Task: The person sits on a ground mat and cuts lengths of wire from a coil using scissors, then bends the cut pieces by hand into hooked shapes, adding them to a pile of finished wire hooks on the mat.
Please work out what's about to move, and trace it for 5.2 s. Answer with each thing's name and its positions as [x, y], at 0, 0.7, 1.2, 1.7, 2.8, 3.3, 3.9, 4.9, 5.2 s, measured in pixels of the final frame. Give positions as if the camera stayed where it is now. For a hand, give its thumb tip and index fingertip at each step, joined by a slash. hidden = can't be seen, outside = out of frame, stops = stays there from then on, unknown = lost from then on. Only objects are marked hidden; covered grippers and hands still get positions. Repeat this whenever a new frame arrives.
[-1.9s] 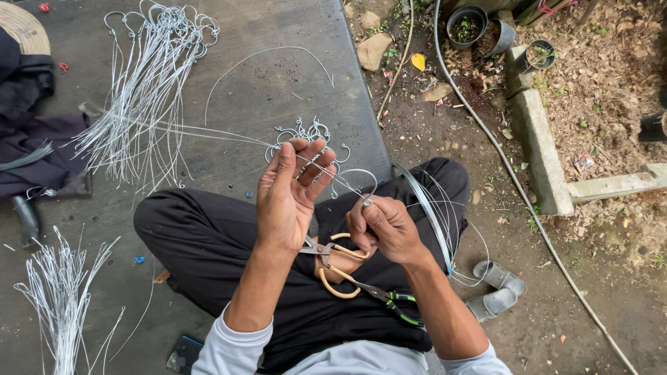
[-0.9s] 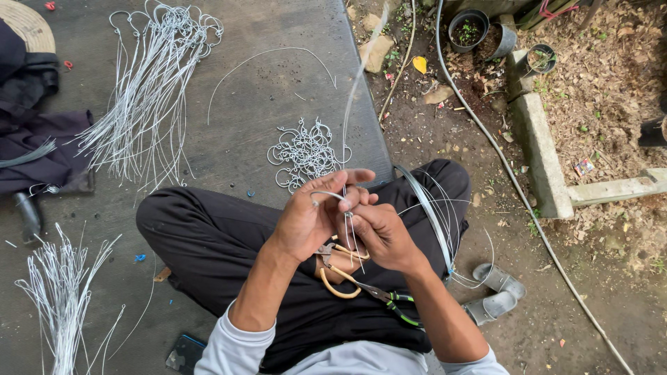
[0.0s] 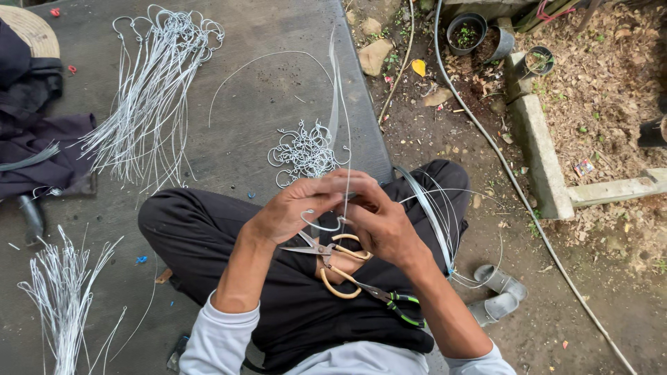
metal hook with long wire strands: [342, 220] [344, 205] [379, 163] [363, 175] [402, 151] [396, 185] [398, 178] [376, 141] [372, 143]
left hand: [338, 200]/[365, 182] [352, 237]/[337, 160] [331, 222]/[341, 211] [347, 228]/[358, 225] [352, 189]/[355, 151] [384, 190]/[417, 185] [393, 183]/[416, 187] [376, 151]/[392, 149] [375, 156]/[388, 149]
right hand: [354, 219]/[340, 208] [354, 203]/[350, 187] [389, 166]/[385, 153] [377, 172]/[371, 159] [406, 153]/[395, 159] [409, 194]/[379, 187] [410, 188]/[383, 203] [376, 186]/[386, 178] [385, 185]/[386, 173]

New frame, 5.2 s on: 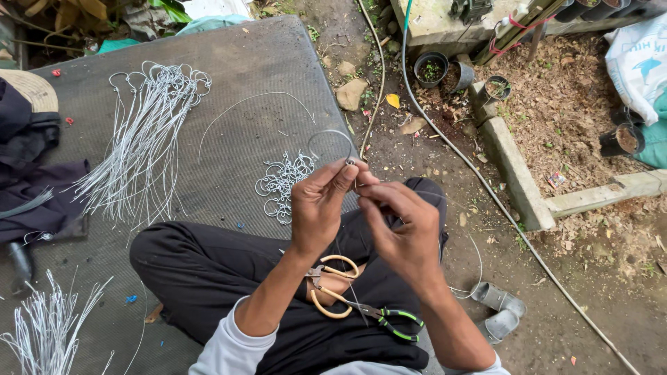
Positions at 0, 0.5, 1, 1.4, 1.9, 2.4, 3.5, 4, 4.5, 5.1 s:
metal hook with long wire strands: [350, 162] [366, 177] [374, 188] [364, 179] [380, 190] [379, 194] [403, 241] [379, 219] [394, 231] [388, 246]
left hand: [354, 174]/[366, 167] [369, 188]/[378, 176] [371, 196]/[378, 191] [365, 192]/[376, 179] [372, 199]/[376, 185] [378, 205]/[373, 190] [385, 249]/[391, 244] [361, 222]/[370, 209] [378, 237]/[381, 229] [369, 248]/[377, 233]
right hand: [366, 200]/[365, 189] [399, 195]/[399, 192] [396, 207]/[398, 187] [386, 209]/[383, 195] [398, 203]/[401, 196] [401, 202]/[403, 196] [415, 232]/[403, 223] [397, 248]/[389, 231] [407, 231]/[398, 218] [382, 243]/[380, 243]

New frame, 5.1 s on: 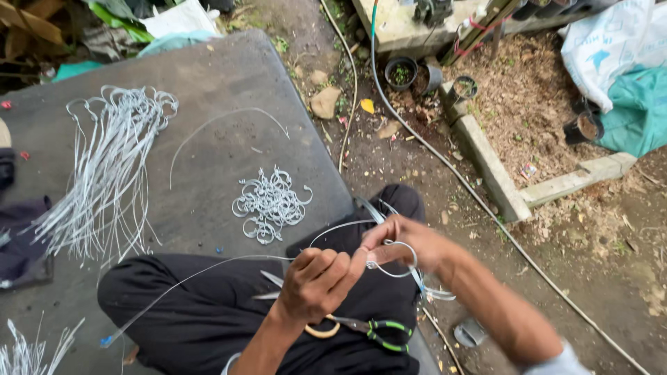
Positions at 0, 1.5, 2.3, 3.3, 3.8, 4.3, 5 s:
metal hook with long wire strands: [371, 261] [364, 242] [367, 252] [360, 228] [356, 232] [355, 257] [378, 232]
left hand: [351, 266]/[358, 250] [363, 250]/[347, 258] [366, 259]/[356, 265] [351, 241]/[348, 231] [355, 249]/[346, 231] [349, 251]/[348, 263] [369, 245]/[365, 235]
right hand: [365, 258]/[363, 257] [400, 225]/[372, 243] [384, 243]/[377, 234] [379, 224]/[373, 222] [374, 220]/[369, 230] [374, 256]/[369, 247] [398, 234]/[394, 217]

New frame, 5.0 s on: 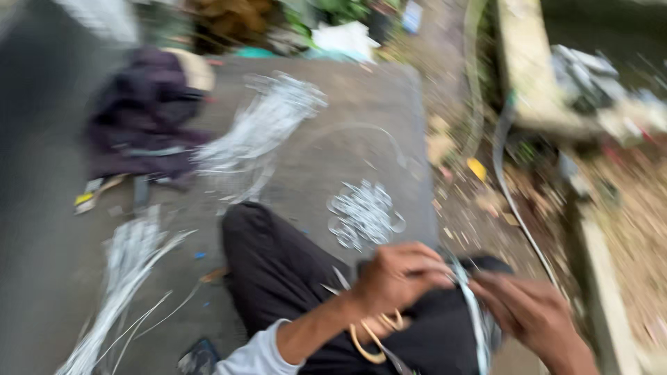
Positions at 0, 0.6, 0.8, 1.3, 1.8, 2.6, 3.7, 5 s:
metal hook with long wire strands: [459, 276] [470, 209] [445, 191] [422, 249] [396, 264] [379, 248] [396, 268] [392, 258]
pliers with green and black handles: [399, 364] [399, 364] [399, 364] [399, 364] [399, 364] outside [416, 288] [414, 287]
left hand: [445, 283]/[445, 271] [455, 229]/[461, 230] [431, 208]/[446, 219] [391, 236]/[413, 238] [387, 268]/[391, 283] [374, 253]/[381, 264] [391, 267]/[396, 282] [384, 270]/[381, 238]
right hand: [477, 289]/[480, 271] [459, 188]/[449, 177] [441, 227]/[426, 215] [482, 267]/[472, 246] [467, 264]/[447, 243] outside/[422, 368] [412, 297]/[416, 274] [402, 289]/[406, 290]

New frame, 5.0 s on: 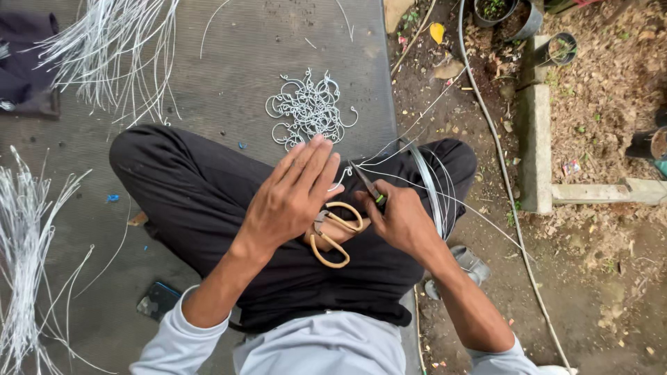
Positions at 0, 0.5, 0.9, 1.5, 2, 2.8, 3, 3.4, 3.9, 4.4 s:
metal hook with long wire strands: [349, 171] [344, 168] [345, 162] [343, 164] [346, 173] [339, 141] [350, 180] [327, 206] [343, 88] [290, 81]
pliers with green and black handles: [375, 194] [371, 194] [373, 191] [368, 190] [362, 184] [366, 245] [388, 264] stops
left hand: [341, 189]/[333, 154] [336, 169]/[335, 161] [345, 191]/[330, 157] [334, 171]/[327, 174] [335, 174]/[330, 185] [301, 153]/[328, 142] [310, 171]/[340, 176] [292, 188]/[274, 184] [353, 151]/[367, 121] [325, 136]/[340, 128]
right hand: [363, 199]/[367, 199] [360, 199]/[368, 199] [361, 198]/[370, 200] [347, 193]/[343, 189] [345, 185]/[353, 180] [359, 274]/[371, 243] [370, 262]/[401, 220] [363, 229]/[347, 209] [388, 180]/[377, 185] [372, 201]/[368, 207]

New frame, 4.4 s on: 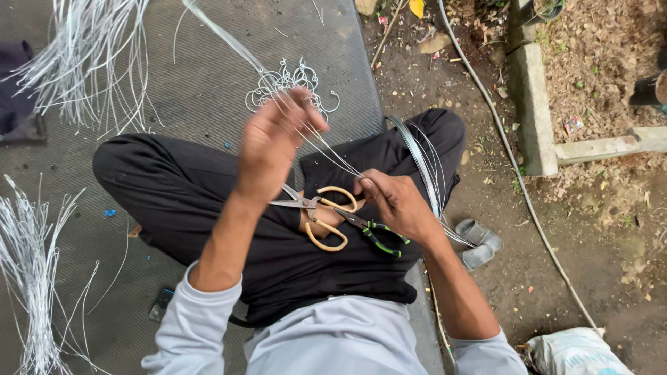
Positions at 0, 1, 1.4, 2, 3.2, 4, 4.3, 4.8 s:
metal hook with long wire strands: [261, 71] [254, 106] [269, 96] [263, 86] [295, 108] [237, 134] [257, 148] [259, 131]
scissors with tan handles: [318, 210] [318, 210] [320, 213] [334, 224] [393, 222] [393, 222] [393, 222] [377, 225]
left hand: [303, 121]/[317, 111] [344, 159]/[353, 155] [350, 163]/[358, 157] [353, 165]/[364, 160] [366, 178]/[374, 172] [371, 189]/[377, 182] [368, 189]/[374, 181] [326, 162]/[332, 154]
right hand: [362, 181]/[360, 188] [348, 222]/[350, 215] [323, 229]/[324, 206] [324, 222]/[338, 199] [392, 222]/[366, 235] [391, 220]/[366, 229] [380, 220]/[371, 234] [366, 236]/[370, 228]

